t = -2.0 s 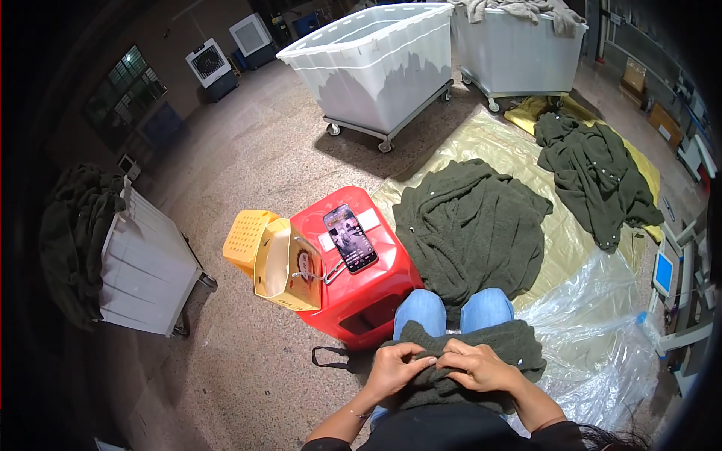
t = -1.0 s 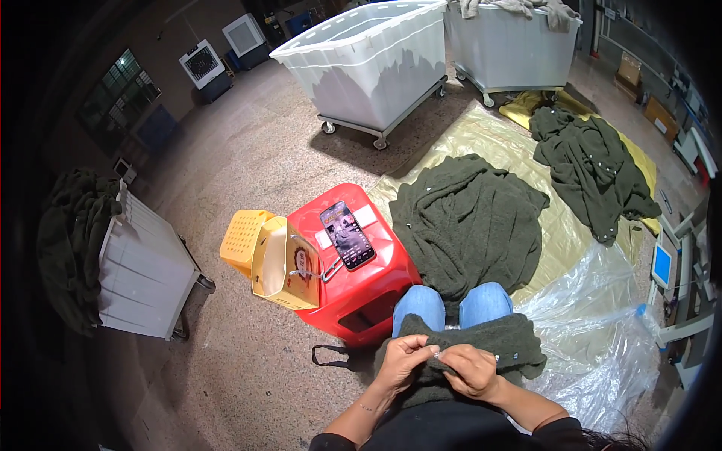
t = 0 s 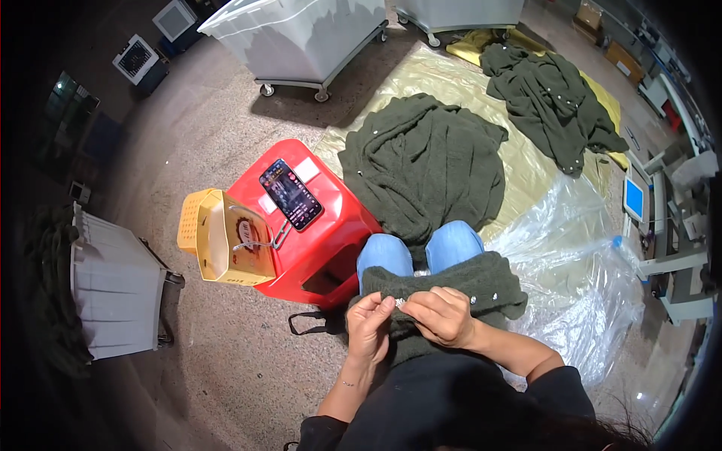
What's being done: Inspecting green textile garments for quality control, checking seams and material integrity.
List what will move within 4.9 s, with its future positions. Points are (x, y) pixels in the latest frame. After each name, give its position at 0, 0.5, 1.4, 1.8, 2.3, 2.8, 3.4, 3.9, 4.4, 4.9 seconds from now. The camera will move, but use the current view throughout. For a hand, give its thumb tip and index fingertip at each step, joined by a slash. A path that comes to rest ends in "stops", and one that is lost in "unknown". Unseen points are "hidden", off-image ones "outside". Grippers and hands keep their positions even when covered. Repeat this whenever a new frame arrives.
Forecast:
dark green knit cardigan: (451, 288) (437, 315) (436, 314) (446, 288) (424, 313) (429, 331) (429, 336) (430, 314) (433, 318) (448, 292)
left hand: (392, 301)/(393, 295) (402, 319)/(401, 312) (399, 313)/(402, 306) (391, 305)/(396, 300) (394, 307)/(396, 290) (398, 305)/(392, 300) (394, 304)/(394, 296) (367, 298)/(368, 292) (352, 290)/(365, 291) (395, 296)/(399, 295)
right hand: (412, 310)/(409, 305) (420, 323)/(420, 316) (416, 317)/(421, 315) (410, 310)/(416, 307) (425, 293)/(422, 284) (412, 301)/(412, 283) (401, 308)/(407, 301) (443, 302)/(442, 283) (485, 281)/(479, 268) (421, 316)/(418, 308)

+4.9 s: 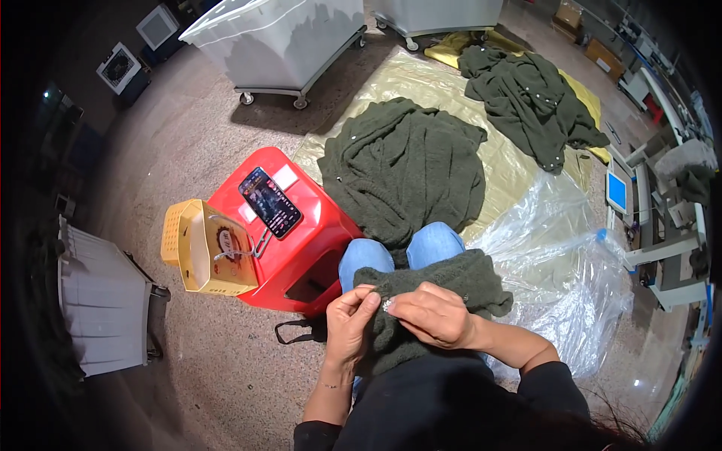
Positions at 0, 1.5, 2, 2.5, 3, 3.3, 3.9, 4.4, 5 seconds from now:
dark green knit cardigan: (429, 288) (384, 330) (403, 323) (413, 329) (420, 335) (402, 320) (410, 317) (411, 333) (418, 285)
left hand: (375, 295)/(379, 294) (233, 383)/(228, 373) (330, 304)/(334, 305) (376, 296)/(375, 289) (367, 286)/(367, 277) (325, 288)/(326, 282) (373, 288)/(377, 288) (385, 299)/(378, 292) (374, 311)/(376, 305)
right hand: (402, 313)/(398, 305) (455, 346)/(442, 334) (438, 284)/(431, 260) (384, 288)/(388, 287) (376, 301)/(385, 295) (428, 295)/(424, 272) (440, 299)/(429, 282) (407, 302)/(406, 300) (392, 324)/(404, 311)

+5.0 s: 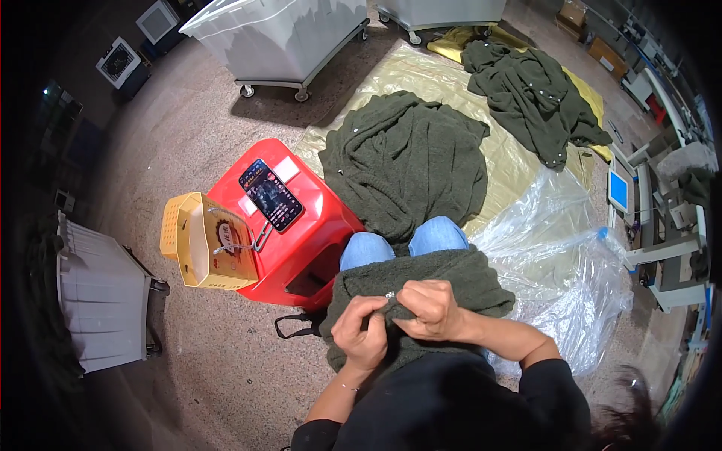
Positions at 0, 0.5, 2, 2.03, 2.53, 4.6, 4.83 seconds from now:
dark green knit cardigan: (423, 282) (410, 316) (414, 315) (417, 316) (428, 284) (534, 101) (534, 101)
left hand: (377, 307)/(380, 301) (348, 304)/(345, 300) (333, 292)/(339, 289) (334, 292)/(341, 291) (378, 299)/(375, 290) (385, 299)/(382, 289) (418, 297)/(419, 288)
right hand: (396, 321)/(408, 308) (437, 269)/(430, 253) (466, 277)/(445, 261) (469, 276)/(450, 258) (398, 306)/(400, 305) (455, 171)/(453, 169) (364, 192)/(359, 187)

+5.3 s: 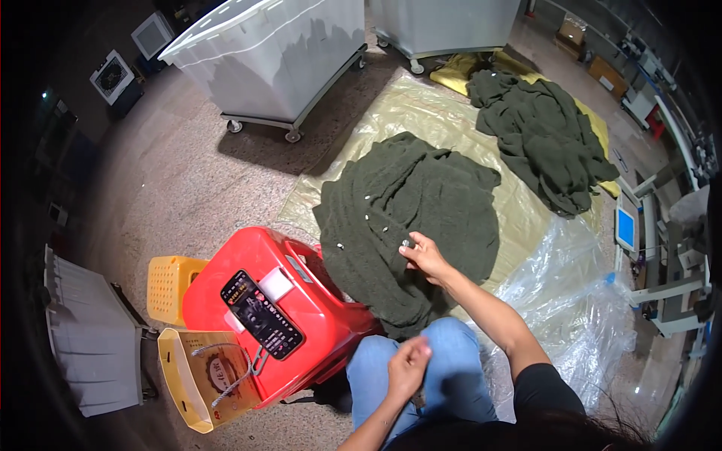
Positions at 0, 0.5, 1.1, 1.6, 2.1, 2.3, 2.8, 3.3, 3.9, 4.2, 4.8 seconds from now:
dark green knit cardigan: (406, 225) (422, 257) (558, 386) outside (441, 437) (443, 422) (443, 423) (442, 418) (438, 436) (445, 420) (427, 423)
left hand: (429, 352)/(422, 338) (414, 289)/(404, 271) (352, 408)/(332, 380) (353, 413)/(346, 408) (386, 423)/(388, 416) (377, 401)/(376, 397) (387, 417)/(392, 414) (386, 415)/(389, 411) (394, 424)/(390, 420) (390, 429)/(392, 427) (383, 418)/(380, 412)
right hand: (400, 249)/(401, 239) (529, 307)/(518, 288) unknown

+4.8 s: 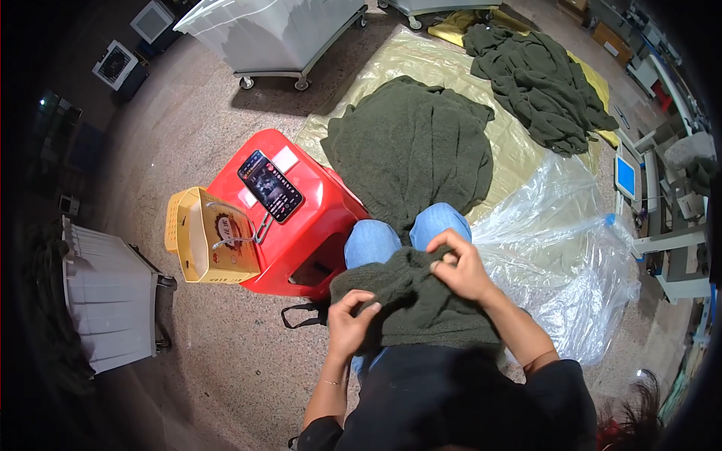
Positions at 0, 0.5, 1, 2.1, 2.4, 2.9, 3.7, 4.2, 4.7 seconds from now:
dark green knit cardigan: (420, 304) (423, 318) (419, 314) (418, 313) (421, 316) (427, 305) (428, 302) (423, 306) (430, 283)
left hand: (377, 303)/(374, 296) (385, 297)/(382, 292) (382, 295)/(381, 290) (363, 286)/(369, 281) (374, 290)/(374, 284) (365, 280)/(365, 269) (336, 281)/(348, 279) (369, 281)/(375, 279) (389, 288)/(388, 281)
right hand: (433, 266)/(429, 255) (391, 284)/(399, 281) (394, 272)/(401, 274) (391, 274)/(396, 272) (386, 280)/(389, 276) (385, 294)/(387, 283) (471, 265)/(466, 255) (465, 276)/(455, 266) (412, 295)/(405, 288)

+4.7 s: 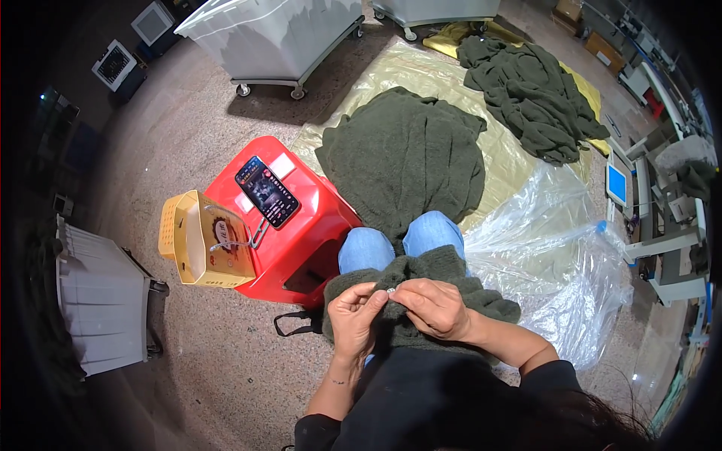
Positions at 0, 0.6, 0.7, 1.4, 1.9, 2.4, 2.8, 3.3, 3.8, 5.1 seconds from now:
dark green knit cardigan: (423, 288) (421, 284) (421, 283) (420, 320) (419, 311) (418, 301) (421, 285) (420, 315) (421, 282) (410, 301)
left hand: (382, 293)/(381, 287) (378, 301)/(379, 298) (381, 301)/(382, 291) (372, 300)/(372, 295) (360, 291)/(357, 281) (347, 292)/(356, 291) (381, 296)/(382, 290) (389, 305)/(384, 300) (382, 302)/(381, 299) (350, 306)/(348, 299)
right hand: (405, 300)/(398, 292) (400, 309)/(409, 306) (402, 305)/(402, 297) (381, 291)/(383, 286) (387, 305)/(386, 294) (468, 271)/(460, 254) (402, 307)/(402, 304) (416, 303)/(400, 295) (402, 306)/(403, 302) (481, 277)/(467, 245)

